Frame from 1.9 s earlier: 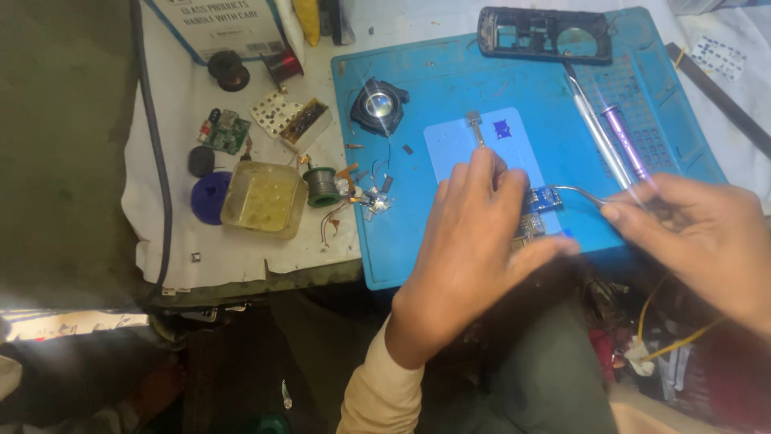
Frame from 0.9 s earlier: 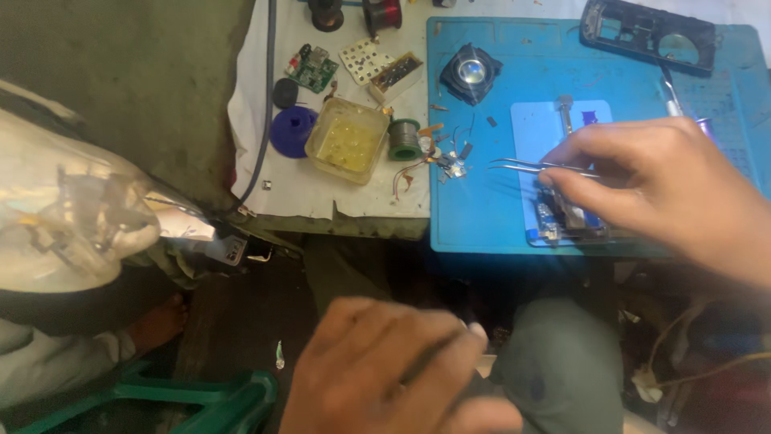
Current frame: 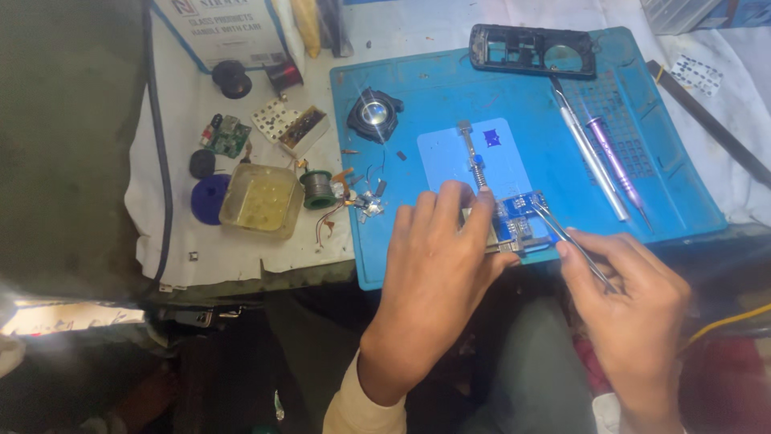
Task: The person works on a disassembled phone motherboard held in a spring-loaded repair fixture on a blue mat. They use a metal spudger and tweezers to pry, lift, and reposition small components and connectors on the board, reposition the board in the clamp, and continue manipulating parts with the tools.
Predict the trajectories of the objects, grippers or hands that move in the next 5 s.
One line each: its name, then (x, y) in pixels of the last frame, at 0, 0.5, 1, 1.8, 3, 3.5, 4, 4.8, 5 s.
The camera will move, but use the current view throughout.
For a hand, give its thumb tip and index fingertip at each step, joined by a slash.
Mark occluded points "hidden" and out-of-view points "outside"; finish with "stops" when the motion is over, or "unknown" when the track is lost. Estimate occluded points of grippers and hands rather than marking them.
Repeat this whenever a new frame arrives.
curved metal tweezers: (571, 244) (566, 238) (570, 218) (424, 197) (428, 190) (436, 193) (431, 189) (617, 247) (610, 245)
spring-loaded repair fixture with blue phone motherboard: (484, 193) (483, 193) (483, 195) (469, 207) (469, 207) (469, 207) (469, 207) (486, 200) (486, 199)
left hand: (508, 262)/(488, 196) (510, 261)/(490, 195) (507, 262)/(490, 195) outside/(584, 406) (573, 379)/(570, 349) (574, 377)/(577, 333) (575, 379)/(578, 327) (486, 265)/(474, 204) (482, 265)/(473, 204)
right hand: (564, 250)/(574, 233) (565, 247)/(574, 233) (579, 233)/(586, 225) (436, 218)/(451, 194) (433, 208)/(440, 184) (454, 204)/(455, 182) (447, 204)/(448, 183) (618, 261)/(627, 238) (614, 261)/(620, 235)

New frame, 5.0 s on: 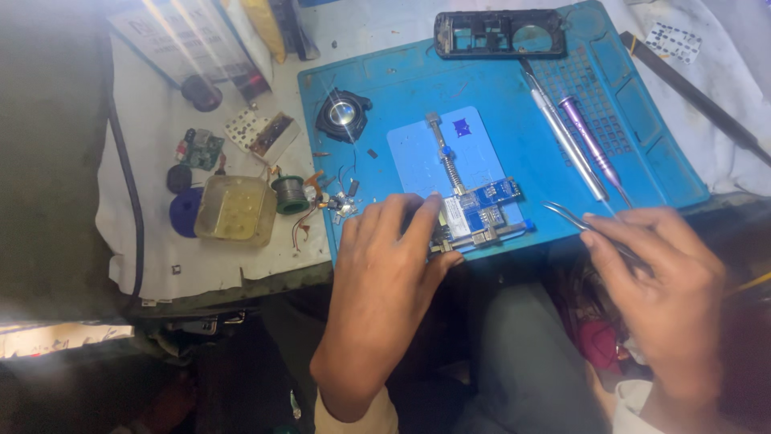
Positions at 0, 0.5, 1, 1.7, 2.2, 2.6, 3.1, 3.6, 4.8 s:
curved metal tweezers: (587, 227) (590, 222) (587, 215) (388, 191) (487, 185) (542, 204) (525, 222) (538, 225) (524, 208)
left hand: (454, 258)/(438, 197) (456, 258)/(435, 196) (397, 262)/(346, 214) (174, 317)/(166, 304) (276, 270)/(247, 258) (465, 259)/(447, 205) (492, 251)/(454, 202) (490, 254)/(455, 216) (487, 269)/(458, 203)
right hand: (592, 243)/(595, 216) (598, 233)/(597, 208) (600, 227)/(599, 206) (404, 199)/(400, 183) (505, 232)/(488, 186) (553, 214)/(558, 196) (526, 235)/(532, 211) (537, 236)/(548, 215) (531, 220)/(534, 209)

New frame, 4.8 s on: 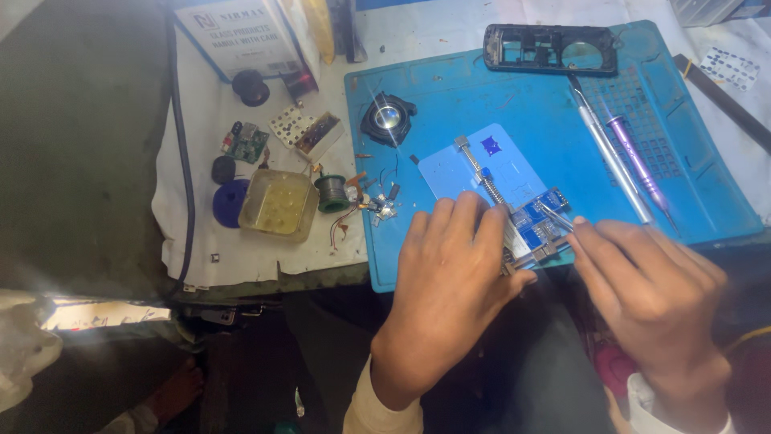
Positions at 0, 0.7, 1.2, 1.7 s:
left hand: (526, 284)/(503, 215) (487, 264)/(482, 197) stops
right hand: (574, 238)/(580, 227) (570, 249)/(579, 226) (561, 250)/(569, 229) (590, 235)/(580, 210)

